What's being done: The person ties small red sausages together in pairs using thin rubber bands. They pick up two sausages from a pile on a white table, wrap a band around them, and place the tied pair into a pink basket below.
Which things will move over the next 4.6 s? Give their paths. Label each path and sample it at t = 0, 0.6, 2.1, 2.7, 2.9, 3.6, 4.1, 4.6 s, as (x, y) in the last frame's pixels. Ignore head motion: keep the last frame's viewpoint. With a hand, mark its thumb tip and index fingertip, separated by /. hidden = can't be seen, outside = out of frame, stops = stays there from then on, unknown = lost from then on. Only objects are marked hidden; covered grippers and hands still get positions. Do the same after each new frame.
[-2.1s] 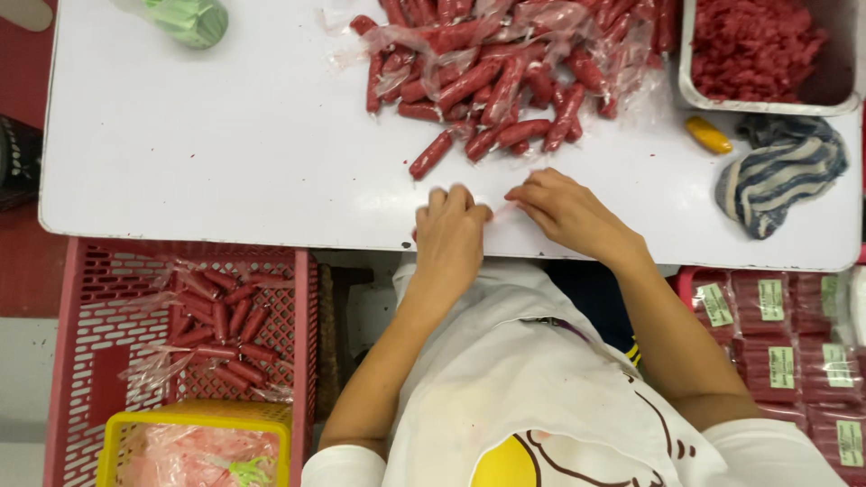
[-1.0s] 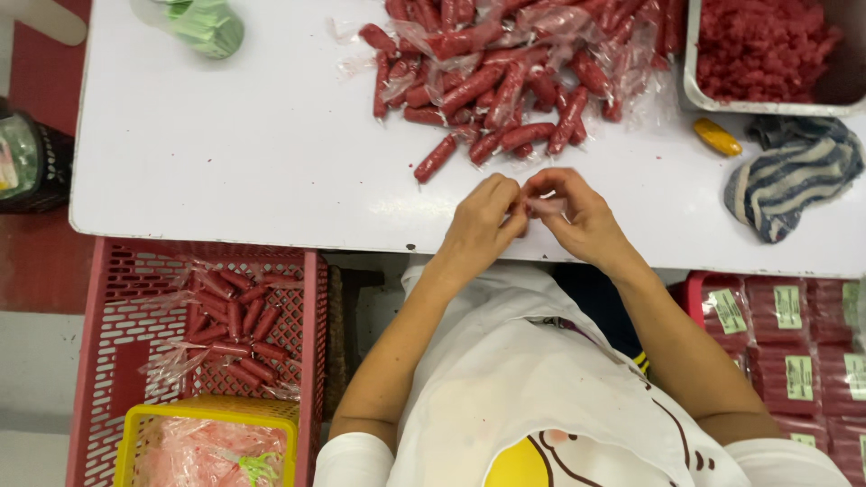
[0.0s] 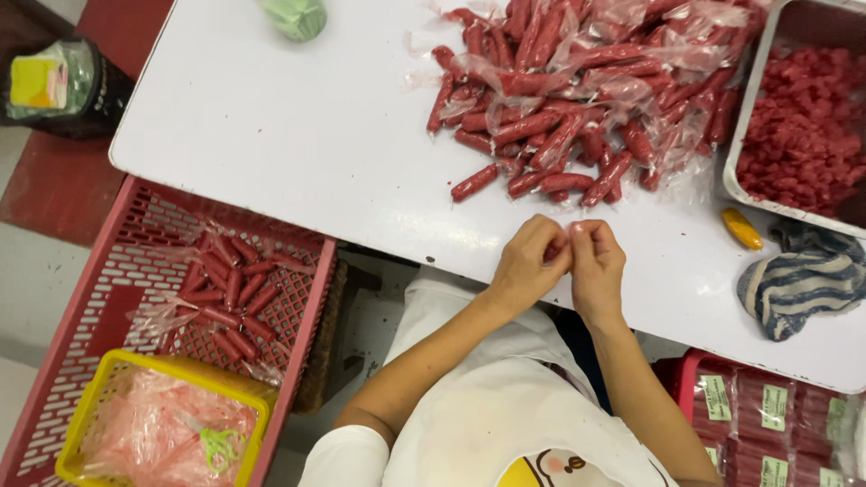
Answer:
small red wrapped sausage: (556, 246) (263, 271) hidden hidden hidden hidden hidden hidden
small red wrapped sausage: hidden hidden (546, 234) (604, 265) (540, 245) (527, 306) (543, 248) (499, 251)
left hand: (570, 246)/(559, 247) (332, 229)/(330, 235) (546, 225)/(553, 235) (645, 233)/(628, 244) (559, 217)/(563, 229) (500, 285)/(502, 271) (545, 250)/(542, 246) (497, 234)/(497, 235)
right hand: (581, 228)/(573, 233) (523, 208)/(516, 214) (552, 233)/(560, 226) (754, 202)/(753, 209) (769, 169)/(786, 165) (515, 272)/(500, 263) (560, 243)/(547, 251) (519, 237)/(511, 230)

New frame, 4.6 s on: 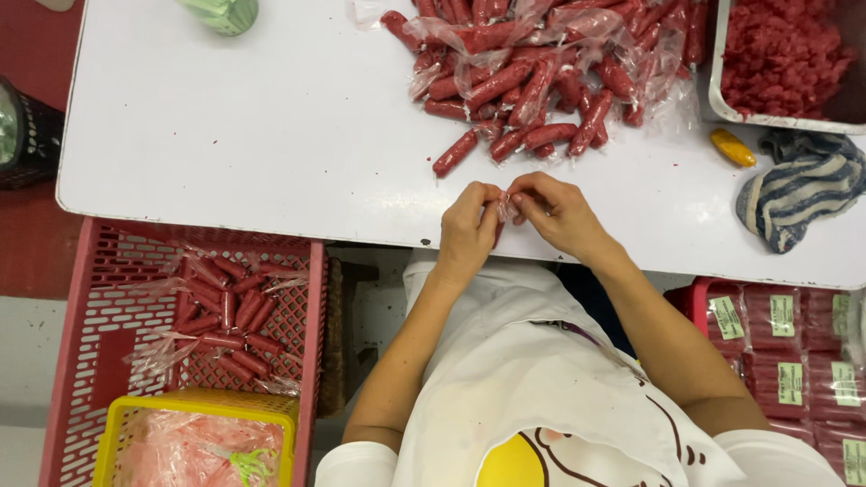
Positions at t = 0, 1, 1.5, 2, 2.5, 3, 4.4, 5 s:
small red wrapped sausage: (501, 216) (542, 205) (483, 240) hidden hidden hidden hidden hidden
small red wrapped sausage: hidden hidden hidden (514, 63) (553, 208) (506, 234) (571, 230) (531, 209)
left hand: (496, 199)/(496, 200) (519, 175)/(528, 178) (481, 215)/(493, 222) (369, 193)/(370, 171) (573, 139)/(581, 167) (516, 253)/(520, 244) (579, 203)/(578, 201) (528, 198)/(527, 205)
right hand: (518, 198)/(508, 192) (515, 137)/(514, 139) (517, 70)/(504, 74) (528, 60)/(520, 75) (567, 123)/(571, 120) (517, 195)/(528, 201) (589, 206)/(582, 192) (539, 197)/(526, 194)

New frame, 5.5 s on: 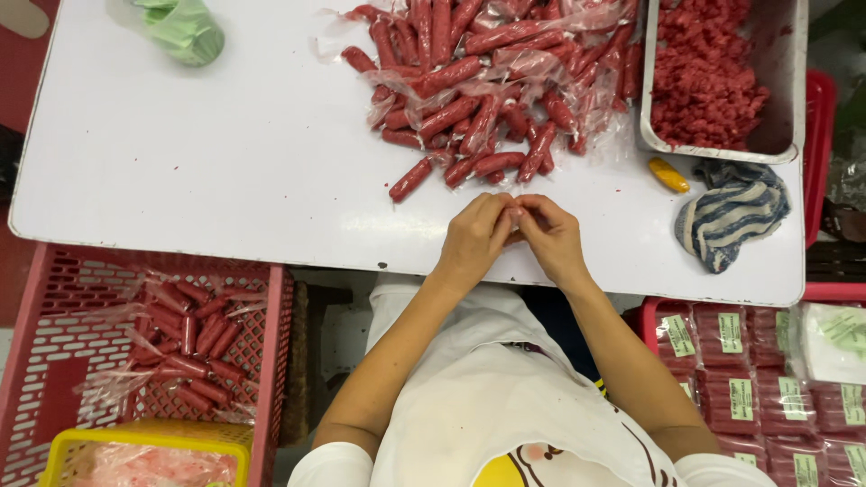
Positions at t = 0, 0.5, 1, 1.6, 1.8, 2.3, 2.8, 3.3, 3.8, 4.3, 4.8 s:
small red wrapped sausage: (513, 225) (505, 209) hidden hidden hidden hidden hidden hidden hidden hidden hidden
small red wrapped sausage: hidden hidden outside (529, 226) (542, 256) (462, 229) (550, 243) (483, 247) (491, 257) (504, 233) (470, 238)
left hand: (510, 209)/(512, 206) (510, 205)/(512, 204) (259, 272)/(229, 280) (554, 160)/(561, 188) (547, 207)/(559, 227) (451, 213)/(466, 208) (594, 217)/(585, 231) (499, 218)/(503, 239) (488, 277)/(490, 265) (502, 240)/(499, 232) (452, 225)/(453, 230)
right hand: (514, 212)/(511, 205) (522, 176)/(522, 177) (550, 36)/(539, 4) (576, 145)/(574, 158) (539, 166)/(553, 172) (487, 195)/(451, 171) (589, 213)/(612, 213) (689, 108)/(702, 106) (514, 236)/(496, 227) (514, 229)/(507, 238) (468, 229)/(462, 224)

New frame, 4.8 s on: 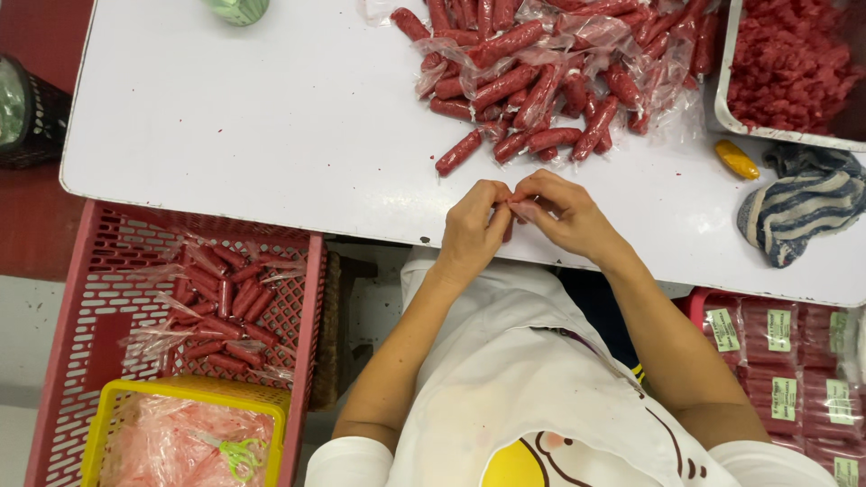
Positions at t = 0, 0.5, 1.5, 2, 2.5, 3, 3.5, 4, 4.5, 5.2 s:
small red wrapped sausage: (507, 216) (561, 201) (260, 316) (166, 351) stops
small red wrapped sausage: hidden hidden (488, 15) (559, 246) (508, 190) (633, 230) (532, 187) (561, 225) (543, 216) (584, 203)
left hand: (504, 199)/(506, 204) (571, 207)/(566, 206) (368, 175)/(365, 144) (599, 191)/(590, 231) (513, 186)/(512, 188) (598, 238)/(600, 224) (519, 210)/(525, 200) (566, 207)/(560, 208) (528, 202)/(532, 205) (584, 201)/(586, 198)
right hand: (520, 204)/(514, 198) (573, 175)/(565, 181) outside/(540, 3) (615, 123)/(629, 141) (536, 196)/(522, 171) (614, 230)/(598, 216) (546, 213)/(549, 217) (573, 214)/(572, 204) (546, 200)/(535, 193) (598, 182)/(590, 188)

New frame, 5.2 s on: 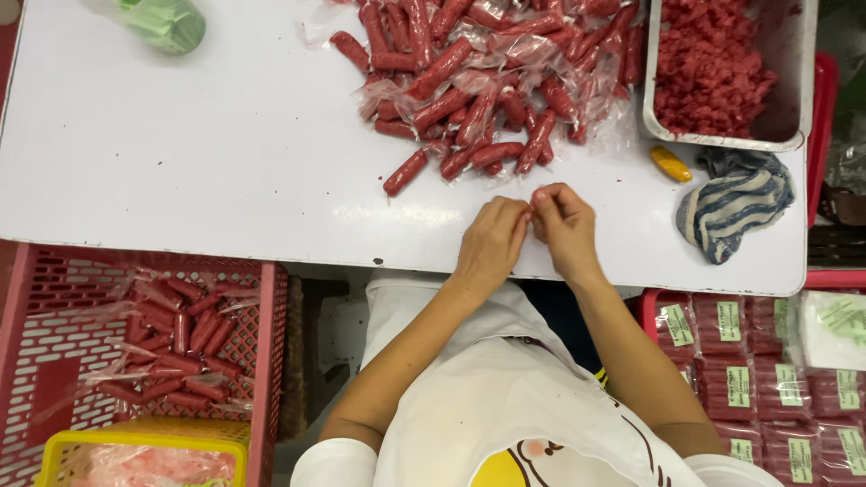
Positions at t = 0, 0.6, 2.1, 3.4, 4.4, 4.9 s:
small red wrapped sausage: hidden (401, 1) (437, 193) (511, 222) (189, 327) hidden
small red wrapped sausage: (405, 172) (405, 172) (405, 172) (405, 172) (405, 172) (470, 223)
left hand: (524, 216)/(527, 212) (255, 277)/(251, 259) (431, 235)/(428, 226) (510, 222)/(496, 218) (297, 242)/(291, 235) (485, 234)/(475, 210)
right hand: (541, 194)/(534, 200) (428, 6)/outside (439, 244)/(448, 244) (512, 206)/(508, 200) (473, 192)/(464, 203) (485, 228)/(473, 189)

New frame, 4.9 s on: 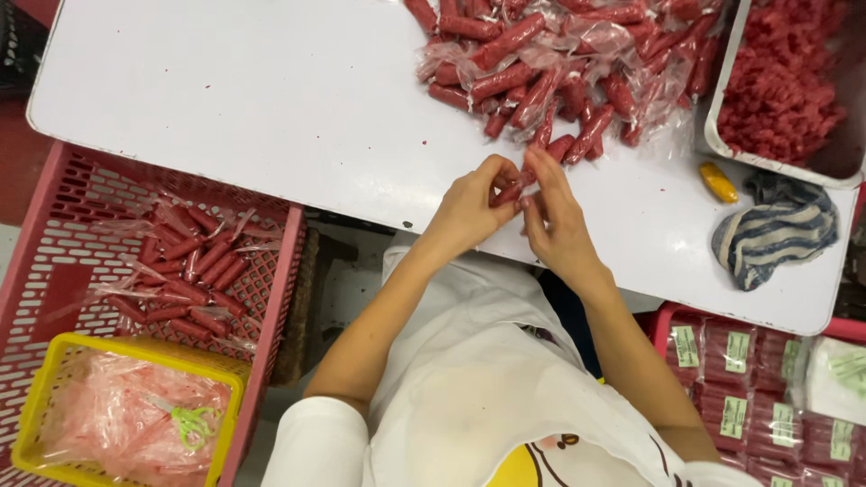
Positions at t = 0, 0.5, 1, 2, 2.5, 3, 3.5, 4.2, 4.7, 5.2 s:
small red wrapped sausage: (509, 193) (482, 219) (605, 184) (522, 177) (530, 230) (534, 198) (504, 205) (564, 203) hidden hidden
small red wrapped sausage: hidden hidden hidden hidden hidden hidden hidden hidden (574, 101) (546, 183)
left hand: (522, 207)/(517, 181) (484, 206)/(490, 225) (620, 177)/(626, 185) (543, 136)/(552, 148) (501, 213)/(502, 200) (532, 192)/(532, 186) (498, 189)/(498, 192) (571, 198)/(574, 193) (276, 226)/(254, 209) (557, 187)/(562, 174)
right hand: (527, 197)/(526, 154) (505, 169)/(493, 168) (632, 181)/(637, 162) (772, 113)/(759, 75) (515, 223)/(509, 213) (547, 198)/(538, 198) (511, 187)/(506, 178) (592, 176)/(590, 176) (551, 119)/(556, 97) (590, 163)/(581, 157)

